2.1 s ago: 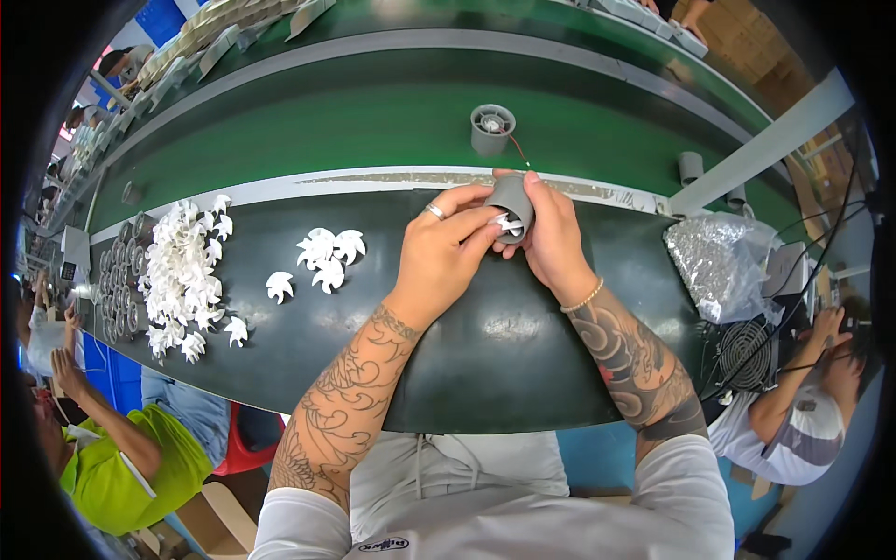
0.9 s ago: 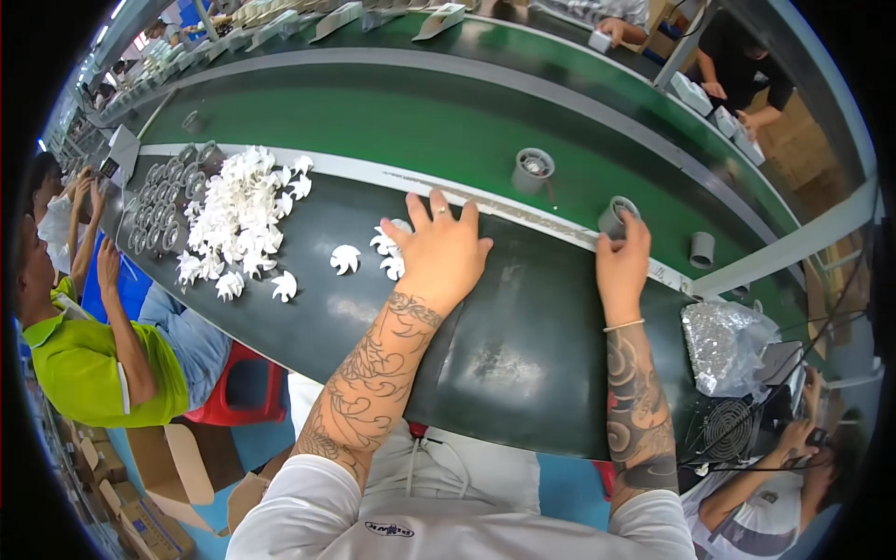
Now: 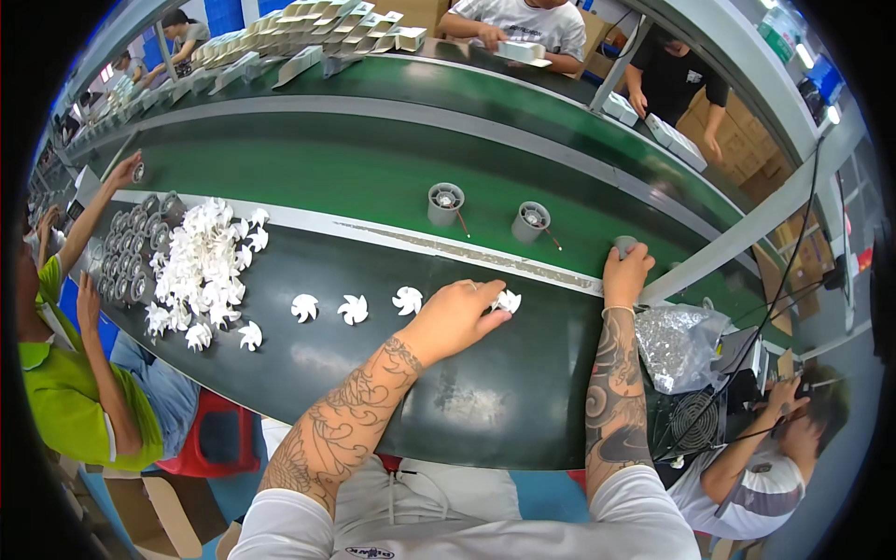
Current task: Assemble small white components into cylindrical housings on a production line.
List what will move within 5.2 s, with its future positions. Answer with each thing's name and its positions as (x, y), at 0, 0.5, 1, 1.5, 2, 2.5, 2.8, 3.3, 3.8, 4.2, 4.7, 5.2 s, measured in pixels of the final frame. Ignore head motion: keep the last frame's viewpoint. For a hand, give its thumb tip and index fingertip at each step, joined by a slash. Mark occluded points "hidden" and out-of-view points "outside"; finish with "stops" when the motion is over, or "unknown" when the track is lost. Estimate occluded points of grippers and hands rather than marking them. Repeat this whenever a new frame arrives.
gray cylindrical housing: (624, 248) (616, 246) (512, 263) (508, 266) (504, 272) (495, 272) (490, 273) (485, 279) (541, 234) (443, 199) stops
gray cylindrical housing: hidden hidden (648, 266) (648, 266) (648, 266) (648, 266) (648, 266) (648, 266) (648, 266) (617, 245) (565, 257) (513, 270)
white plastic impeller: hidden (484, 275) (462, 249) (480, 265) (501, 289) (492, 280) (490, 283) (481, 290) hidden hidden hidden hidden
white plastic impeller: (507, 301) (472, 314) (472, 314) (472, 314) (472, 314) (472, 314) (472, 314) (472, 314) (472, 314) (486, 298) (496, 275) (496, 282)
left hand: (500, 317)/(501, 291) (494, 289)/(492, 278) (476, 254)/(473, 251) (485, 271)/(485, 257) (493, 293)/(500, 281) (487, 282)/(483, 275) (483, 286)/(479, 280) (480, 284)/(466, 280) (469, 297)/(463, 277) (492, 306)/(490, 291) (496, 289)/(497, 279) (496, 289)/(498, 274)
right hand: (614, 252)/(629, 247) (617, 237)/(628, 245) (533, 245)/(511, 245) (529, 243)/(498, 251) (525, 246)/(492, 253) (518, 246)/(487, 245) (517, 248)/(484, 247) (508, 253)/(485, 255) (537, 242)/(544, 218) (628, 241)/(643, 225) (593, 248)/(586, 252) (533, 245)/(509, 255)

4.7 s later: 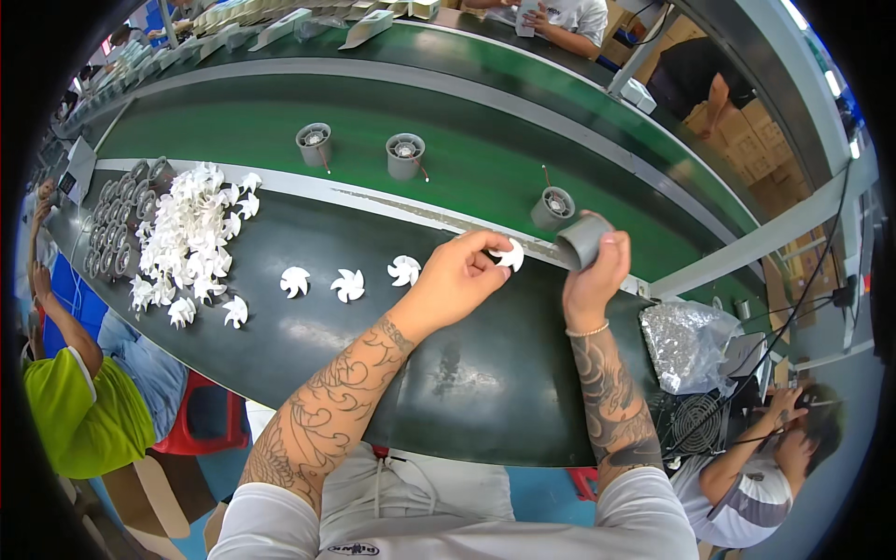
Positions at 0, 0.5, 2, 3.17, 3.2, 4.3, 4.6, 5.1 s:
gray cylindrical housing: (584, 241) (526, 250) (521, 259) (518, 186) stops
white plastic impeller: (403, 270) (403, 270) (403, 270) (495, 280) (496, 287) (514, 272) stops
left hand: (506, 270)/(507, 259) (506, 270)/(510, 254) (511, 270)/(500, 261) (494, 290)/(482, 274) (499, 295)/(484, 282) (525, 279)/(503, 283) (522, 269)/(499, 277) (515, 275)/(502, 274)
right hand: (612, 233)/(603, 237) (547, 225)/(520, 233) (540, 227)/(501, 239) (567, 222)/(577, 198) (564, 221)/(574, 199) (558, 221)/(555, 211) stops

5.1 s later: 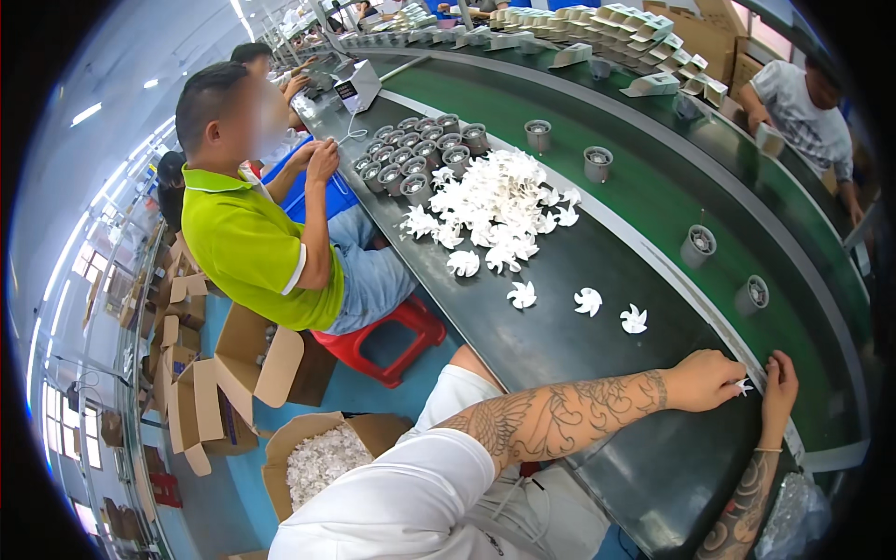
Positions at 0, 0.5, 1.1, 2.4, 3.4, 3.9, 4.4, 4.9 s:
gray cylindrical housing: (848, 426) (848, 426) (840, 387) (771, 383) (770, 385) (766, 388) (771, 390) (814, 363)
left hand: (735, 390)/(727, 384) (721, 389)/(725, 377) (737, 384)/(732, 379) (738, 392)/(746, 386) (735, 393)/(732, 383) (733, 393)/(724, 375) (727, 399)/(746, 379) (646, 326)/(653, 301)
right hand: (773, 362)/(773, 353) (763, 357)/(763, 351) (818, 381)/(835, 383) (782, 371)/(758, 353) (770, 369)/(749, 354) (764, 371)/(744, 357) (758, 369)/(753, 361) (772, 375)/(803, 349)

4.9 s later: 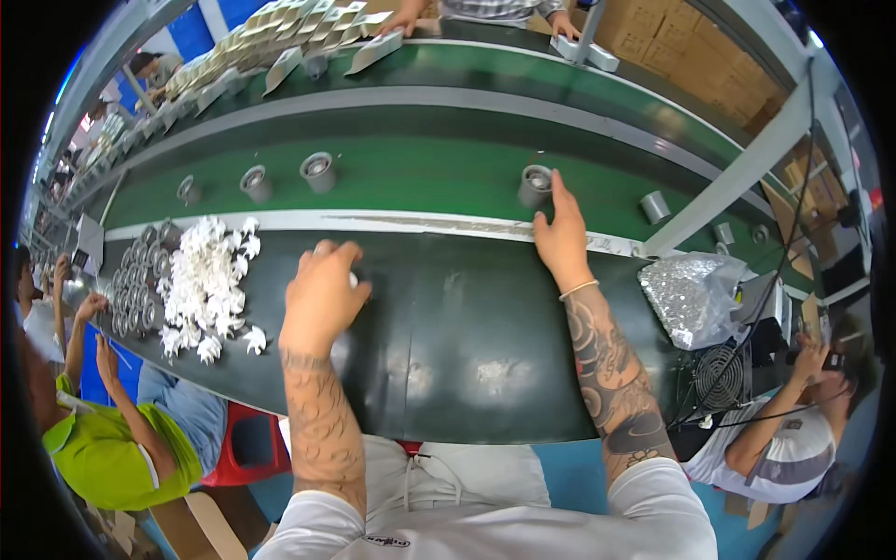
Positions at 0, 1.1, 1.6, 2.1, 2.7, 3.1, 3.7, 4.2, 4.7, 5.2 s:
gray cylindrical housing: (536, 185) (378, 175) stops
gray cylindrical housing: (654, 207) hidden (503, 234) (488, 239) (495, 247) (486, 239) (479, 255) (474, 250) (516, 186) (516, 186)
white plastic impeller: (351, 280) (463, 225) (463, 225) (491, 256) (481, 258) (478, 252) hidden hidden hidden hidden
left hand: (365, 283)/(356, 258) (465, 228)/(462, 214) (465, 231)/(469, 219) (484, 260)/(489, 247) (482, 260)/(467, 259) (476, 256)/(455, 257) (478, 269)/(457, 255) (474, 264)/(462, 243) (344, 317)/(316, 287) (293, 315)/(248, 287)
right hand: (543, 213)/(558, 170) (621, 195)/(640, 175) (533, 211)/(525, 215) (518, 215)/(484, 217) (508, 221)/(475, 227) (505, 216)/(472, 228) (500, 229)/(475, 235) (492, 224)/(472, 234) (525, 220)/(535, 177) (527, 216)/(540, 182)

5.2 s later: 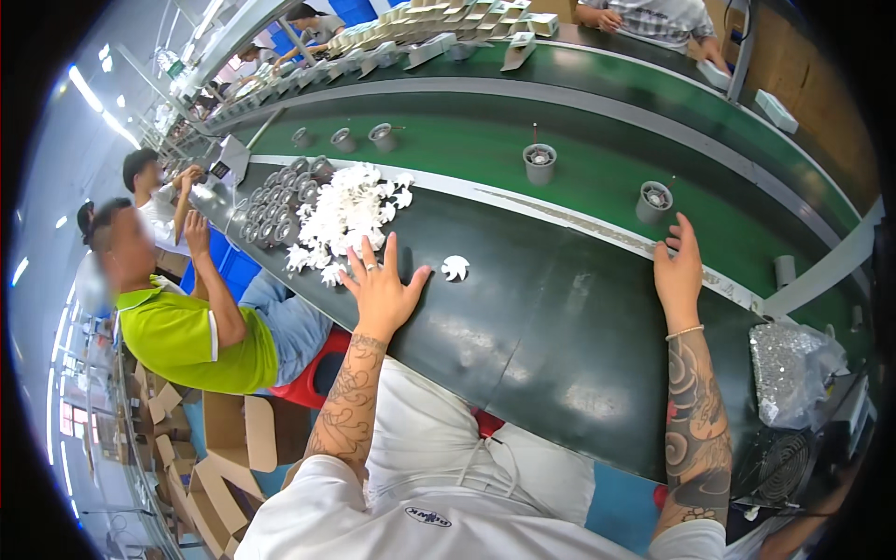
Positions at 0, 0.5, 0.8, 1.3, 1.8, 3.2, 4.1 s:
bunch of white plastic impellers: (367, 231) (386, 236) (433, 244) (450, 262) stops
left hand: (425, 270)/(390, 233) (416, 225)/(395, 204) (455, 248)/(445, 226) (443, 196)/(428, 183) (421, 160)/(403, 148) (392, 150)/(374, 132) (351, 160)/(348, 160)
right hand: (662, 244)/(680, 213) (659, 242)/(672, 215) (657, 244)/(671, 219) (656, 245)/(669, 222) (657, 245)/(669, 221) (658, 254)/(666, 232) (656, 255)/(662, 233)

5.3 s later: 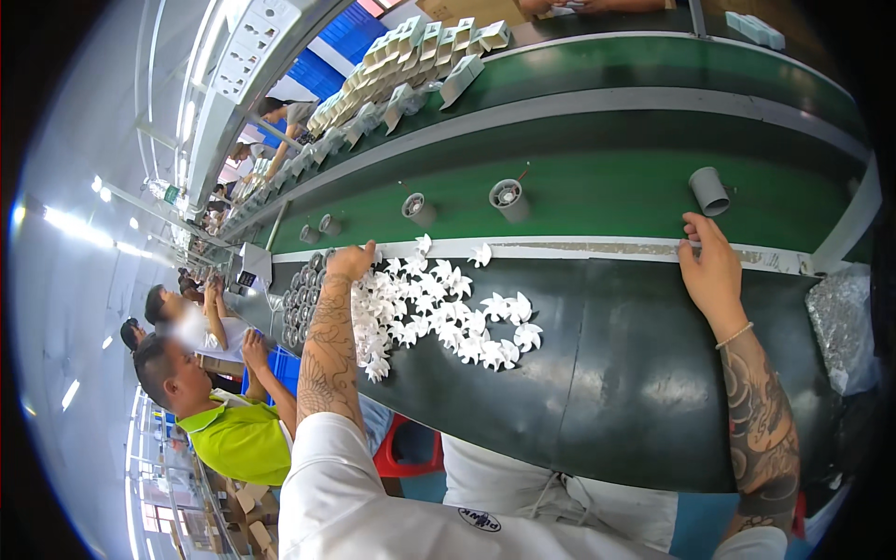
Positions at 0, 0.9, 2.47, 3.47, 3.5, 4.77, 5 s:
gray cylindrical housing: (417, 210) (417, 226) (372, 220) stops
gray cylindrical housing: (708, 190) (708, 190) (663, 302) (687, 293) (683, 288) (581, 269) (591, 268)
bunch of white plastic impellers: (476, 332) (476, 332) (511, 327) (505, 320) stops
white plastic impeller: hidden hidden hidden (591, 263) (592, 261) (625, 304) (620, 301)
left hand: (370, 244)/(363, 253) (420, 225)/(415, 209) (528, 328)/(511, 292) (602, 273)/(596, 248) (603, 274)/(598, 250) (615, 309)/(618, 291) (611, 305)/(608, 290)
right hand: (688, 244)/(688, 219) (687, 241)/(688, 218) (673, 259)/(686, 248) (710, 258)/(718, 264) (713, 256)/(718, 262) (640, 251)/(615, 270) (635, 256)/(618, 272)

